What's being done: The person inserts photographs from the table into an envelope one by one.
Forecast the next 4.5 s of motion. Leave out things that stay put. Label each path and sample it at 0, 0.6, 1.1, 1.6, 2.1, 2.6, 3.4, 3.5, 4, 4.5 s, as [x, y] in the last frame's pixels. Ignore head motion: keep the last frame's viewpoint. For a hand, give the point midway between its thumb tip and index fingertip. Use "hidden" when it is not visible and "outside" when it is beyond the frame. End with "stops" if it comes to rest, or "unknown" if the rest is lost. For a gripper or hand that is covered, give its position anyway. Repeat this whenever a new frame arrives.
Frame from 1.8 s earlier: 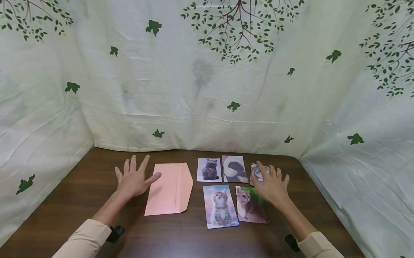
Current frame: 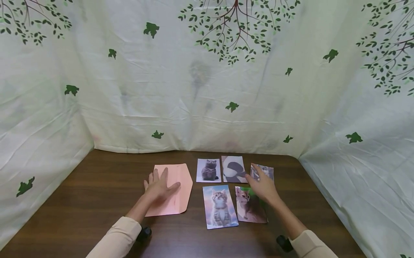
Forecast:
right hand: [243, 168] [257, 166] [267, 166] [273, 170] [275, 173] [276, 175] [276, 175] [276, 174] [273, 175] [272, 176]

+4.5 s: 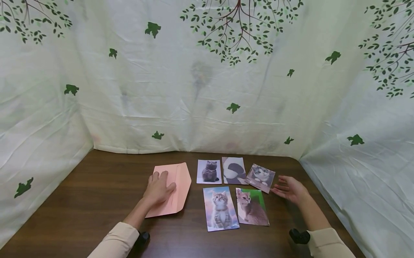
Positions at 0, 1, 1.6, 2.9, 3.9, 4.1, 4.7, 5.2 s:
gray and white cat photo: [261, 178] [260, 178] [259, 175] [259, 172] [244, 161] [235, 157] [212, 160] [197, 174]
right hand: [273, 177] [273, 176] [272, 177] [264, 173] [250, 159] [242, 156] [220, 157] [204, 167]

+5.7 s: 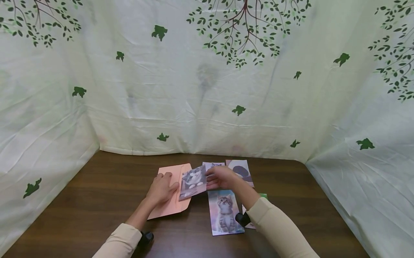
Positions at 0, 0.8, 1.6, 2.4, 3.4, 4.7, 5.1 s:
gray and white cat photo: [193, 182] [186, 182] [183, 182] [179, 185] stops
right hand: [199, 174] [188, 175] [181, 176] [173, 180] [177, 179] [237, 168] [254, 177]

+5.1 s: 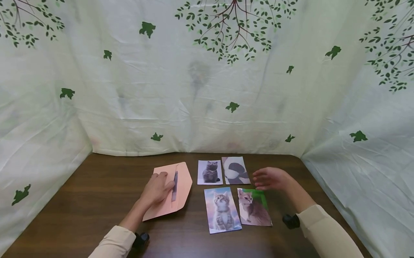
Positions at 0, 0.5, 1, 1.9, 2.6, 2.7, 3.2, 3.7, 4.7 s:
cat photo with green background: [254, 207] [254, 207] [254, 207] [252, 207] [252, 206] [252, 206] [253, 200] [254, 190] [221, 178]
right hand: [249, 174] [260, 181] [261, 184] [256, 185] [255, 187] [255, 187] [257, 183] [259, 174] [228, 162]

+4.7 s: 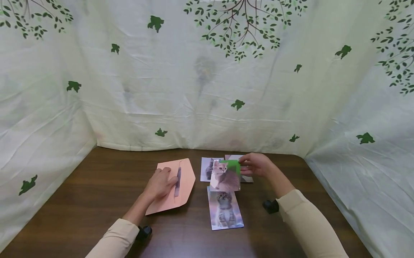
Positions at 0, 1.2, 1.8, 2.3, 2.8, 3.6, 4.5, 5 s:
cat photo with green background: [225, 176] [193, 180] [187, 183] [183, 185] [180, 185] stops
right hand: [232, 160] [203, 163] [194, 167] [186, 169] [181, 169] [175, 170] [173, 169] [180, 166]

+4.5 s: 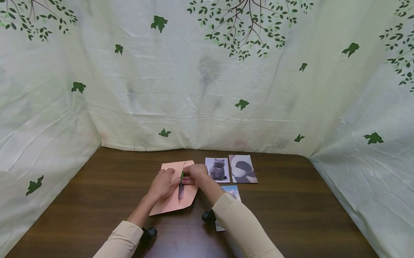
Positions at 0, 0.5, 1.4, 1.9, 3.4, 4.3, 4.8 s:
right hand: [177, 169] [183, 166] [233, 157] [253, 164] [253, 168] [246, 167] [243, 166]

